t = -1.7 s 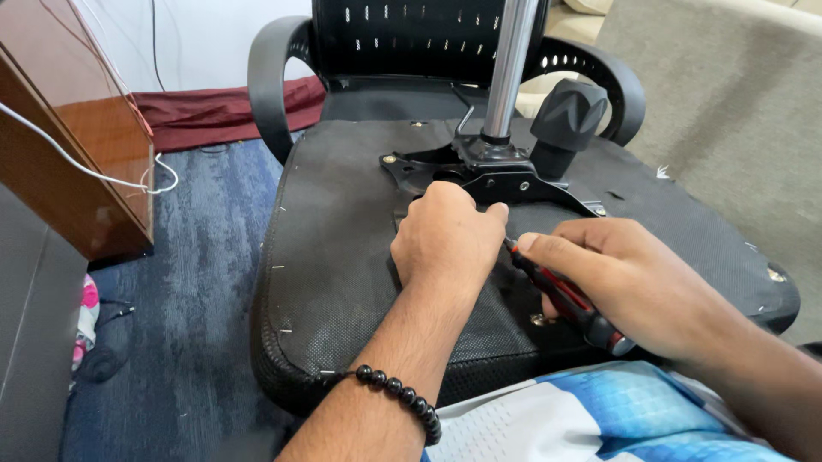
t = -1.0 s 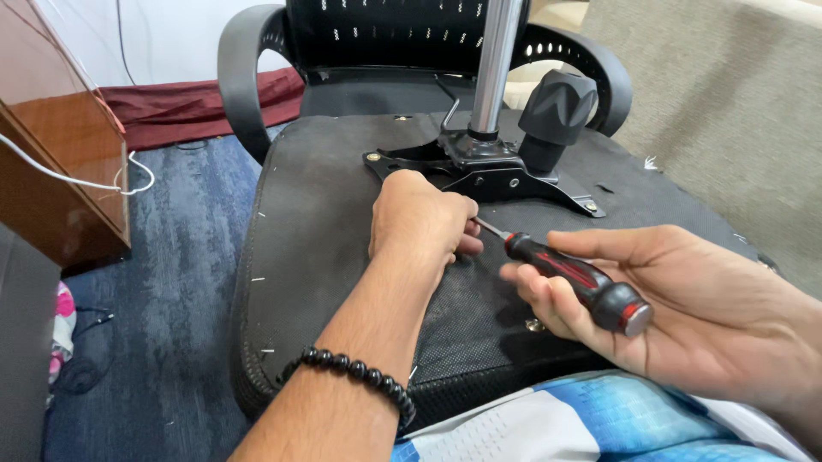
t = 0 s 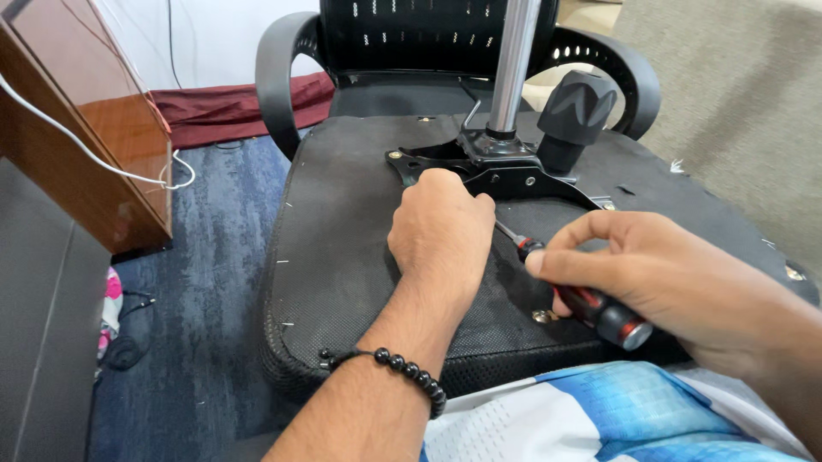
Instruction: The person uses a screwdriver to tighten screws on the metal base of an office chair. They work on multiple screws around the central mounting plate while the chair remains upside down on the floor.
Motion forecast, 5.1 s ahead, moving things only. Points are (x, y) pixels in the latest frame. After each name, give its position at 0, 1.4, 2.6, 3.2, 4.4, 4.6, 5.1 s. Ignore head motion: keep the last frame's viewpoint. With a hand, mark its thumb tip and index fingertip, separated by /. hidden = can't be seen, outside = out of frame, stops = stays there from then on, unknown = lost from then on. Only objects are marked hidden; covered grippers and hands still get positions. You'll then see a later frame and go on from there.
red and black screwdriver: (555, 273) (552, 248) (540, 243) (538, 245) (536, 238) stops
left hand: (480, 199)/(462, 210) (476, 201)/(457, 211) (463, 202)/(447, 211) (462, 204)/(448, 217) stops
right hand: (535, 263)/(552, 272) (536, 264)/(562, 263) (526, 254)/(546, 257) (527, 254)/(546, 258) (525, 250)/(542, 254) stops

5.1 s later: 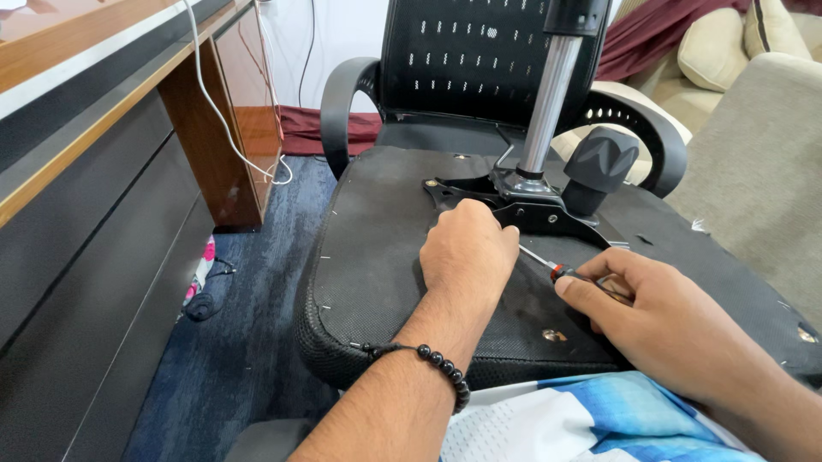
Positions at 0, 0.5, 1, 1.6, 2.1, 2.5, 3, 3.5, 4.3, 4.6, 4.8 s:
right hand: (566, 287)/(583, 294) (573, 291)/(588, 298) (577, 304)/(588, 278) (599, 264)/(567, 284) (578, 327)/(576, 279) (573, 303)/(578, 271) (583, 311)/(580, 279) (576, 308)/(579, 276) (583, 305)/(584, 286) (587, 302)/(592, 270) (579, 296)/(588, 271)

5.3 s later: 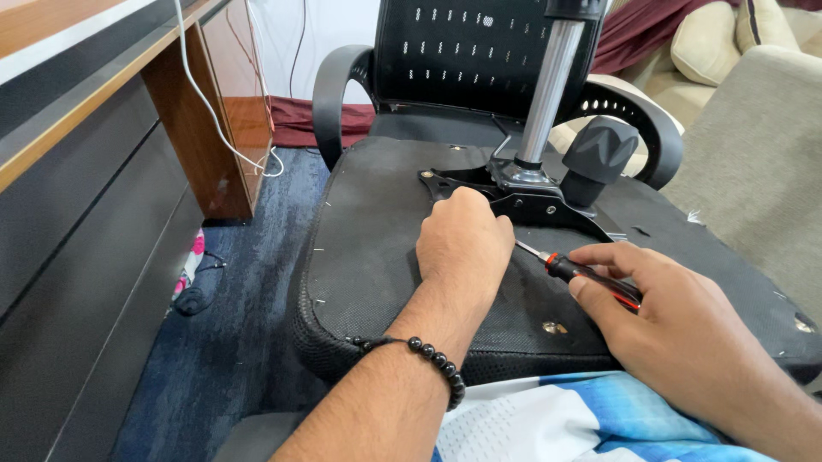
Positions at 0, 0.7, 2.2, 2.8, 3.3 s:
red and black screwdriver: (575, 273) (574, 283) (555, 289) (567, 281) (573, 279)
left hand: (498, 224)/(484, 232) (502, 232)/(491, 231) (508, 228)/(494, 228) (517, 222)/(497, 241) (516, 218)/(489, 238)
right hand: (579, 285)/(581, 260) (574, 299)/(582, 260) (569, 300)/(562, 276) (569, 276)/(550, 248) (572, 298)/(562, 256)

